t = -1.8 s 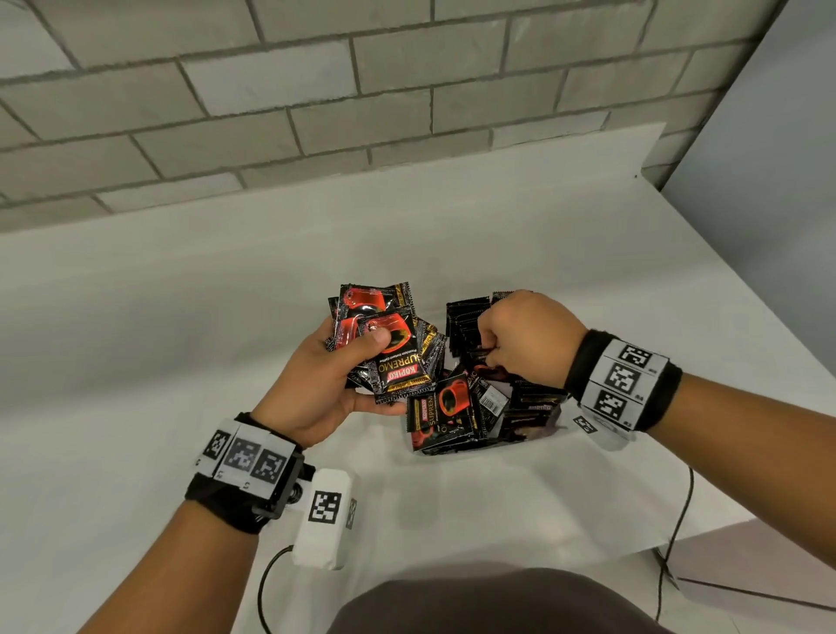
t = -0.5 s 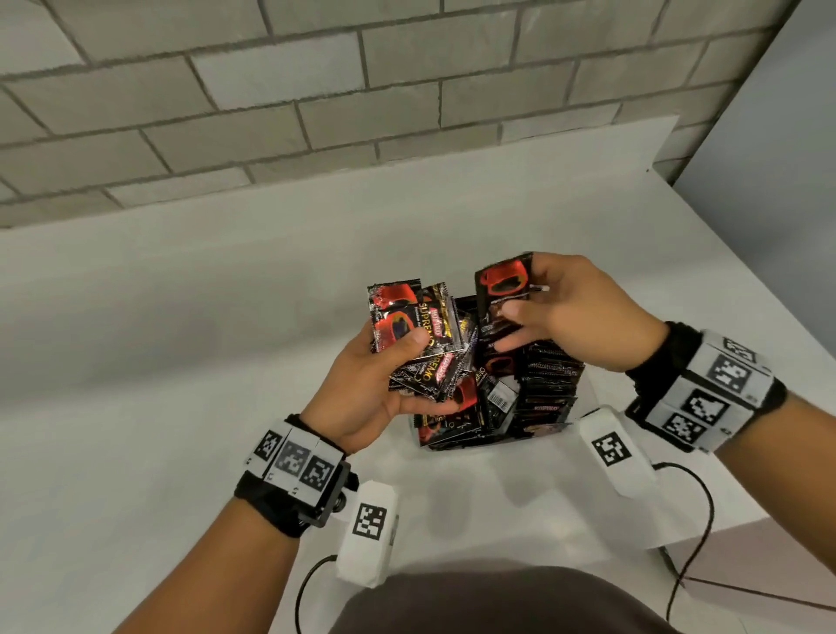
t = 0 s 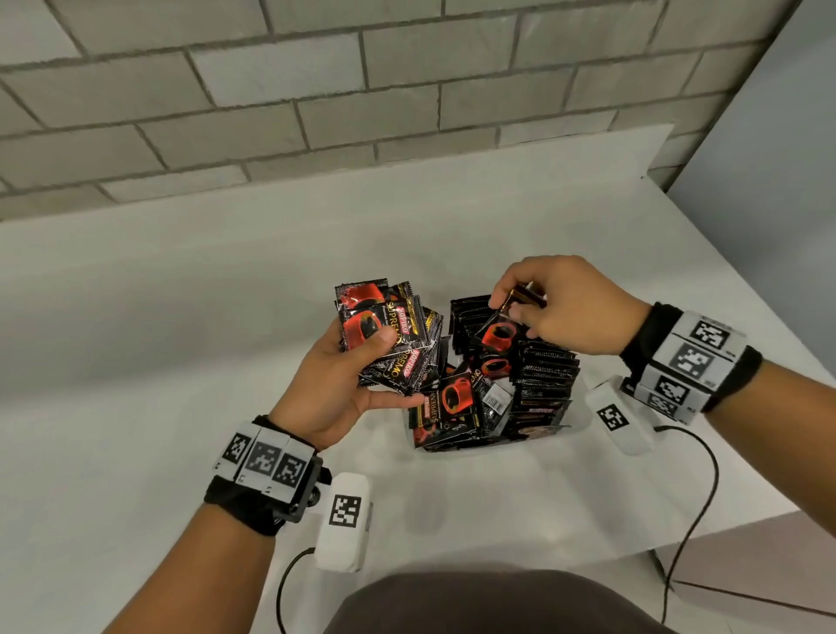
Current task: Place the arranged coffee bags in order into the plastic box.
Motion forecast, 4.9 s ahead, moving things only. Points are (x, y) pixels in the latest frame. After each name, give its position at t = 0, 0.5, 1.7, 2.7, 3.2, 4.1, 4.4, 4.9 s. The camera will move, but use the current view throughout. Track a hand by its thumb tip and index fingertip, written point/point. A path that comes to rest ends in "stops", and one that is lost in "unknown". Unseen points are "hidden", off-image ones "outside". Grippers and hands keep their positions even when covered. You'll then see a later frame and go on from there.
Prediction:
bunch of black and red coffee sachets: (389, 336) (390, 338) (443, 364) (367, 339) (387, 346) (415, 366) (394, 362) (405, 364)
black and red coffee sachet: (504, 327) (499, 359) hidden hidden hidden hidden hidden hidden
black and red coffee sachet: hidden hidden (443, 327) (498, 347) (498, 370) hidden hidden hidden
black and red coffee sachet: hidden hidden hidden (358, 305) (382, 311) (510, 285) (518, 293) (508, 360)
left hand: (391, 336)/(393, 314) (390, 338)/(392, 315) (452, 368)/(447, 328) (374, 346)/(367, 314) (394, 354)/(387, 320) (416, 370)/(418, 341) (396, 367)/(397, 339) (405, 366)/(408, 341)
right hand: (510, 312)/(494, 307) (508, 345)/(500, 338) (441, 343)/(443, 306) (499, 341)/(499, 320) (503, 369)/(500, 338) (518, 306)/(523, 292) (517, 307)/(508, 263) (510, 339)/(505, 334)

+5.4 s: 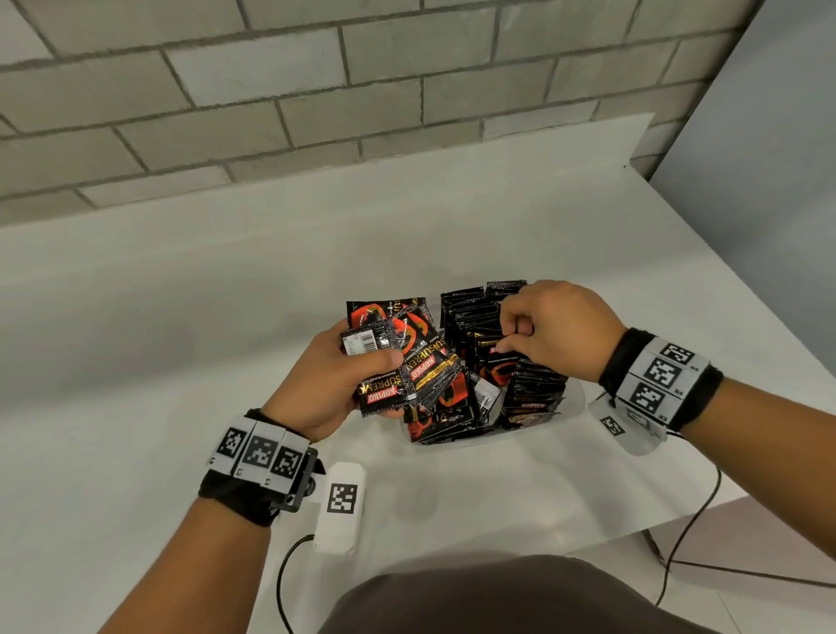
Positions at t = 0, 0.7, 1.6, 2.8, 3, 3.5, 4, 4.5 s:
bunch of black and red coffee sachets: (400, 356) (403, 359) (420, 341) (375, 342) (376, 344) (389, 344) (395, 334) (358, 328)
black and red coffee sachet: hidden hidden (462, 289) (489, 362) (492, 357) (492, 370) (494, 379) (494, 379)
black and red coffee sachet: hidden hidden hidden (404, 344) (405, 346) (419, 346) (458, 316) (492, 351)
left hand: (399, 357)/(402, 332) (404, 362)/(404, 332) (427, 343)/(427, 318) (374, 340)/(375, 321) (377, 341)/(377, 321) (390, 340)/(391, 321) (406, 333)/(409, 309) (364, 329)/(364, 311)
right hand: (495, 346)/(515, 338) (488, 347)/(506, 331) (474, 301)/(465, 295) (493, 343)/(483, 331) (496, 338)/(486, 327) (483, 340)/(489, 324) (478, 326)/(491, 306) (497, 330)/(484, 329)

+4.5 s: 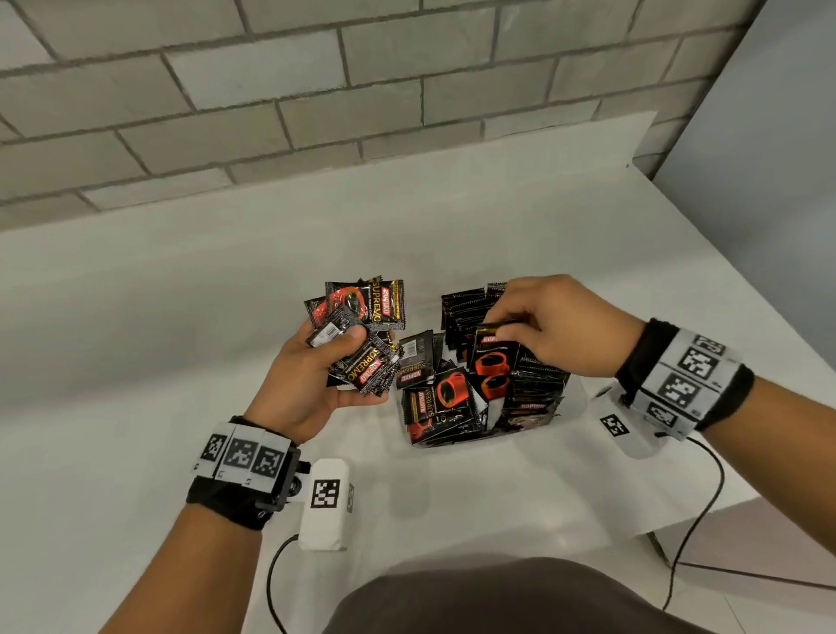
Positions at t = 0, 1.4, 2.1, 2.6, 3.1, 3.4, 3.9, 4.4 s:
bunch of black and red coffee sachets: (358, 331) (390, 340) (391, 341) (417, 355) (365, 346) (374, 351) (381, 350) (433, 353)
black and red coffee sachet: (492, 353) (494, 381) hidden hidden hidden hidden hidden hidden
black and red coffee sachet: hidden hidden hidden (466, 300) (491, 365) (499, 370) (493, 380) hidden
black and red coffee sachet: hidden hidden hidden hidden (381, 321) (389, 325) (397, 322) (458, 322)
left hand: (364, 332)/(364, 313) (392, 341)/(394, 321) (394, 342)/(397, 321) (426, 350)/(431, 325) (372, 345)/(377, 326) (378, 349)/(383, 328) (386, 347)/(390, 328) (445, 347)/(447, 318)
right hand: (497, 332)/(485, 330) (526, 411)/(538, 424) (512, 408)/(517, 410) (477, 317)/(485, 298) (497, 365)/(490, 341) (500, 356)/(495, 345) (487, 361)/(503, 361) (458, 338)/(473, 306)

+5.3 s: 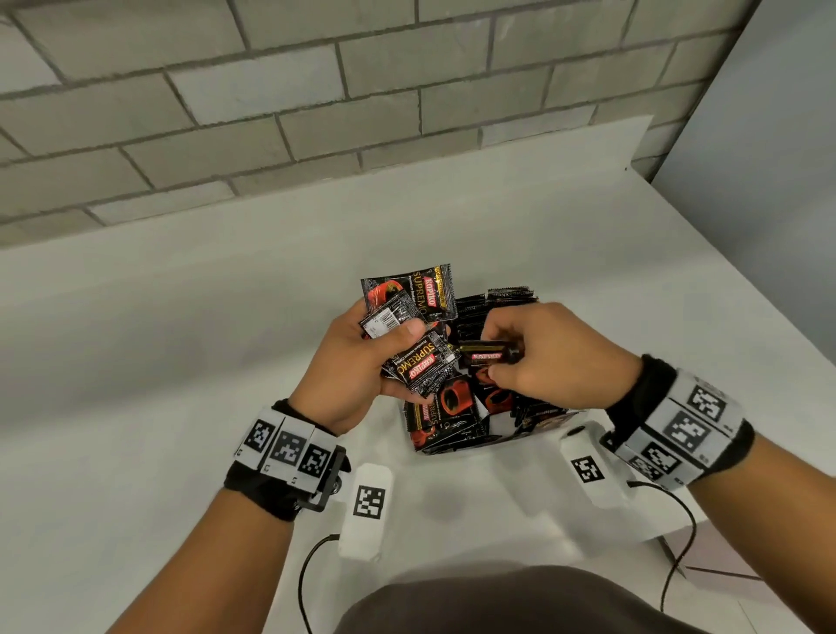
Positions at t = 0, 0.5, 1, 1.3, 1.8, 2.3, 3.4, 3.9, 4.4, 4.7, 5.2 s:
bunch of black and red coffee sachets: (409, 327) (377, 338) (385, 346) (386, 344) (387, 345) (402, 321) (414, 329) (410, 325) (418, 309) (413, 309) (407, 310)
black and red coffee sachet: (487, 356) (493, 367) (499, 402) (500, 393) (500, 395) hidden hidden hidden hidden hidden hidden
black and red coffee sachet: hidden hidden hidden hidden hidden (421, 350) (469, 278) (454, 323) (454, 332) (452, 332) (470, 319)
left hand: (419, 326)/(418, 304) (386, 339)/(386, 319) (392, 344)/(392, 324) (394, 343)/(393, 323) (393, 344)/(393, 324) (408, 324)/(414, 307) (399, 329)/(411, 312) (406, 321)/(428, 307) (418, 330)/(421, 292) (416, 324)/(421, 294) (410, 322)/(417, 297)
right hand: (489, 371)/(485, 357) (498, 344)/(484, 341) (493, 383)/(493, 379) (506, 373)/(501, 382) (503, 370)/(500, 370) (431, 360)/(466, 350) (490, 289)/(497, 280) (512, 323)/(511, 332) (474, 310)/(466, 283) (473, 323)/(470, 301) (493, 307)/(476, 283)

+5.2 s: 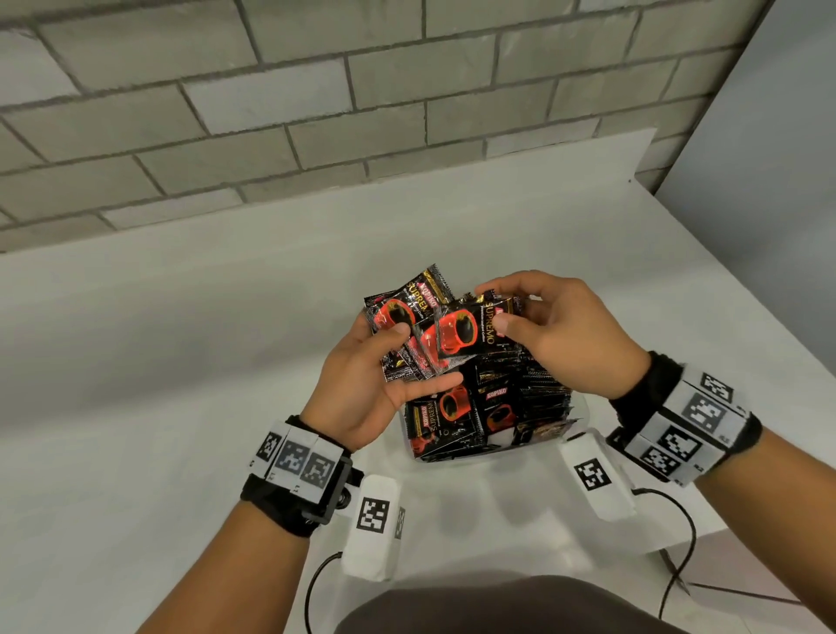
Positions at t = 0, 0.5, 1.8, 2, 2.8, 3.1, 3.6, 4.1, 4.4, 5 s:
bunch of black and red coffee sachets: (409, 318) (374, 323) (390, 337) (387, 336) (391, 341) (400, 342) (422, 324) (420, 345) (416, 351) (376, 355)
black and red coffee sachet: (470, 328) (495, 349) (494, 408) (500, 416) hidden hidden hidden hidden hidden hidden
black and red coffee sachet: hidden (393, 335) (408, 350) (404, 351) (408, 356) (418, 356) (466, 348) (464, 334) (495, 317) (510, 415)
left hand: (411, 330)/(419, 305) (356, 328)/(362, 307) (371, 339)/(379, 318) (370, 339)/(376, 318) (372, 344)/(381, 322) (382, 344)/(390, 321) (423, 339)/(432, 307) (445, 367)/(441, 317) (432, 381)/(428, 330) (393, 382)/(389, 335)
right hand: (493, 316)/(477, 293) (514, 333)/(509, 313) (491, 405)/(477, 374) (494, 402)/(477, 400) (563, 422)/(545, 434) (535, 430)/(541, 437) (486, 350)/(485, 323) (483, 346)/(477, 299) (508, 337)/(524, 318) (524, 410)/(509, 406)

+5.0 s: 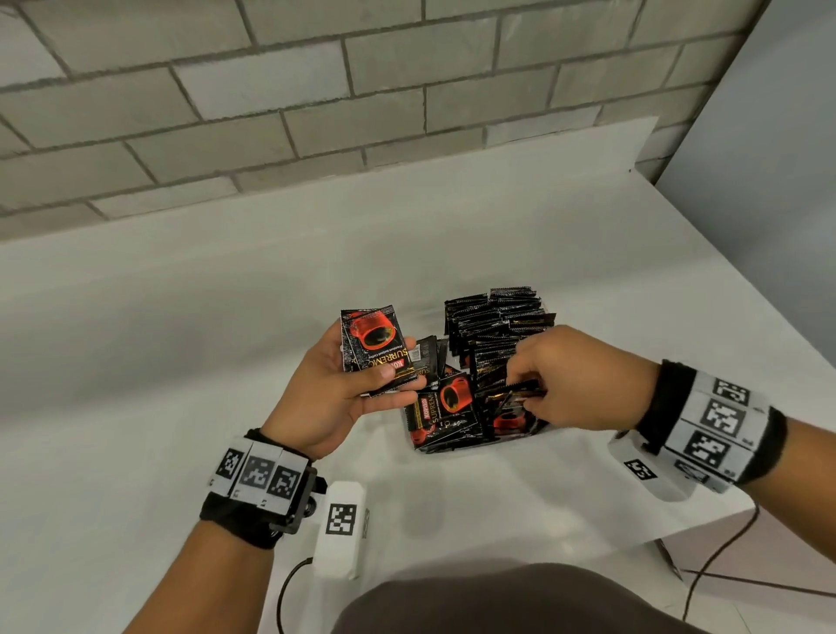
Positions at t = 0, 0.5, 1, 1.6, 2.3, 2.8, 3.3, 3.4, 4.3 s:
bunch of black and red coffee sachets: (376, 346) (380, 347) (380, 347) (382, 347) (381, 346) (377, 346) (375, 345) (374, 346) (453, 378)
black and red coffee sachet: hidden hidden hidden hidden (551, 407) (536, 409) (510, 406) (507, 416) hidden
left hand: (394, 374)/(389, 326) (398, 373)/(395, 327) (396, 372)/(394, 327) (398, 370)/(396, 325) (397, 370)/(393, 327) (393, 371)/(392, 329) (390, 370)/(390, 328) (390, 370)/(387, 327) (461, 412)/(471, 372)
right hand: (526, 401)/(511, 397) (504, 413)/(486, 401) (523, 394)/(535, 396) (558, 400)/(557, 411) (565, 397)/(562, 405) (571, 383)/(566, 384) (538, 382)/(503, 389) (530, 386)/(493, 396) (477, 365)/(463, 303)

